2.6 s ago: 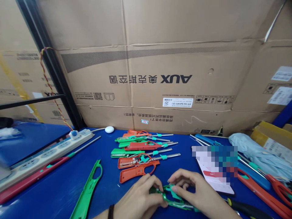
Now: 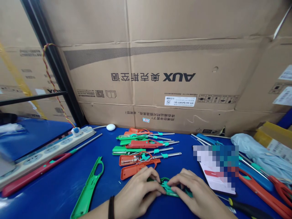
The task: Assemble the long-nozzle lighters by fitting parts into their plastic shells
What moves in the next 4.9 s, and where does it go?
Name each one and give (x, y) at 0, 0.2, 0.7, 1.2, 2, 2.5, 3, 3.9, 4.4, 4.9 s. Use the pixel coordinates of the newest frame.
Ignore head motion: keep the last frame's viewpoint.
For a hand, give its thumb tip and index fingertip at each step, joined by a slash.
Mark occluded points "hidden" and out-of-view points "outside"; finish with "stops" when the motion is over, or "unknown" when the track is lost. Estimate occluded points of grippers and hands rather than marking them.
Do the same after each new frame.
green lighter body with metal nozzle: (173, 192) (173, 194) (170, 193) (168, 192) (163, 190) (164, 191) (158, 216) (153, 213) (158, 209) (158, 205)
small teal trigger piece: (168, 189) (167, 189) (164, 188) (165, 188) (161, 184) (160, 186) (150, 208) (145, 207) hidden hidden
left hand: (157, 191)/(167, 195) (156, 193)/(169, 195) (158, 193)/(167, 198) (157, 194)/(166, 199) (157, 199)/(162, 182) (158, 197)/(159, 182) outside/(151, 202) outside/(145, 202) (163, 218)/(171, 209) (162, 216)/(169, 209)
right hand: (174, 187)/(168, 189) (173, 189)/(168, 192) (174, 190)/(167, 195) (182, 197)/(173, 202) (174, 189)/(174, 200) (171, 188)/(168, 195) (177, 171)/(176, 179) (180, 216)/(177, 207) (182, 214)/(178, 207) (174, 210)/(174, 208)

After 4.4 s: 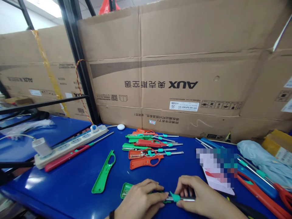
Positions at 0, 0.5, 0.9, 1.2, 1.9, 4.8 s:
green lighter body with metal nozzle: (160, 197) (160, 194) (160, 196) (163, 198) (162, 199) (159, 203)
left hand: (164, 204)/(171, 198) (163, 203)/(170, 198) (164, 200)/(171, 195) (164, 202)/(171, 195) (166, 205)/(171, 194) (162, 205)/(166, 206)
right hand: (181, 205)/(178, 198) (174, 200)/(174, 198) (175, 199)/(174, 202) (175, 200)/(172, 200) (174, 199)/(172, 200) unknown

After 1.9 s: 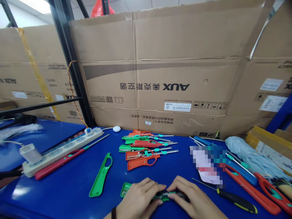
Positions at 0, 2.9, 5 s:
left hand: (163, 200)/(167, 190) (160, 202)/(164, 202) (165, 199)/(166, 203)

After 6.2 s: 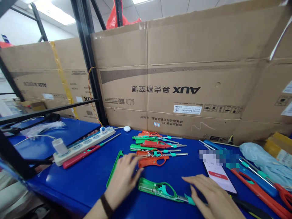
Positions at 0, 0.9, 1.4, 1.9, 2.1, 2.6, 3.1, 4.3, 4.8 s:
green lighter body with metal nozzle: (165, 193) (174, 198) (170, 198) (169, 198) (168, 198) (167, 198) stops
green plastic shell cover: (113, 170) (163, 187) (161, 189) (159, 188) (158, 188) (157, 188) stops
left hand: (141, 170)/(142, 162) (162, 195)/(154, 185) (162, 200)/(158, 184) (146, 194)/(151, 177) (145, 192)/(149, 177) (144, 193)/(149, 177) (143, 190)/(147, 176) (140, 190)/(148, 175) (140, 190)/(147, 179)
right hand: (196, 188)/(184, 181) (186, 200)/(179, 183) (182, 201)/(175, 192) (181, 200)/(175, 191) (181, 200)/(174, 191) (180, 201)/(174, 194) (180, 199)/(175, 194) (181, 199)/(174, 197) (179, 198)/(174, 196)

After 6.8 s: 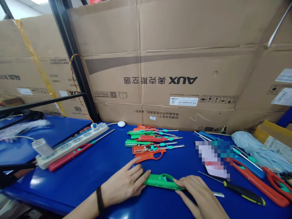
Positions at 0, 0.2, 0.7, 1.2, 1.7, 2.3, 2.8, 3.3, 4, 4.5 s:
green lighter body with metal nozzle: (168, 187) (169, 188) (171, 188) (171, 186) (171, 187) (170, 186) (172, 184) (171, 182) (172, 184) (170, 185)
green plastic shell cover: (158, 180) (160, 181) (163, 183) (164, 181) (166, 181) (166, 181) (168, 180) (167, 178) (168, 180) (167, 182)
left hand: (146, 183)/(152, 172) (157, 186)/(160, 173) (166, 190)/(171, 178) (166, 186)/(171, 175) (166, 186)/(167, 182) (168, 187)/(169, 183) (167, 183)/(168, 180) (168, 182)/(169, 179) (168, 184)/(169, 182) (167, 188)/(169, 183)
right hand: (179, 191)/(177, 187) (179, 192)/(177, 188) (178, 191)/(177, 189) (179, 190)/(176, 187) (179, 189)/(175, 187) (180, 187)/(176, 188) (182, 187)/(177, 183) (187, 192)/(174, 185) (182, 192)/(173, 188) (179, 187)/(172, 182)

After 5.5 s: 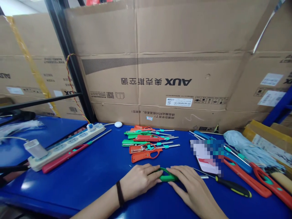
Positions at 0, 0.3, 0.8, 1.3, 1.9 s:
right hand: (173, 180)/(168, 170) (175, 179)/(171, 164) (175, 177)/(172, 164) (174, 176)/(177, 175) (171, 180)/(164, 179)

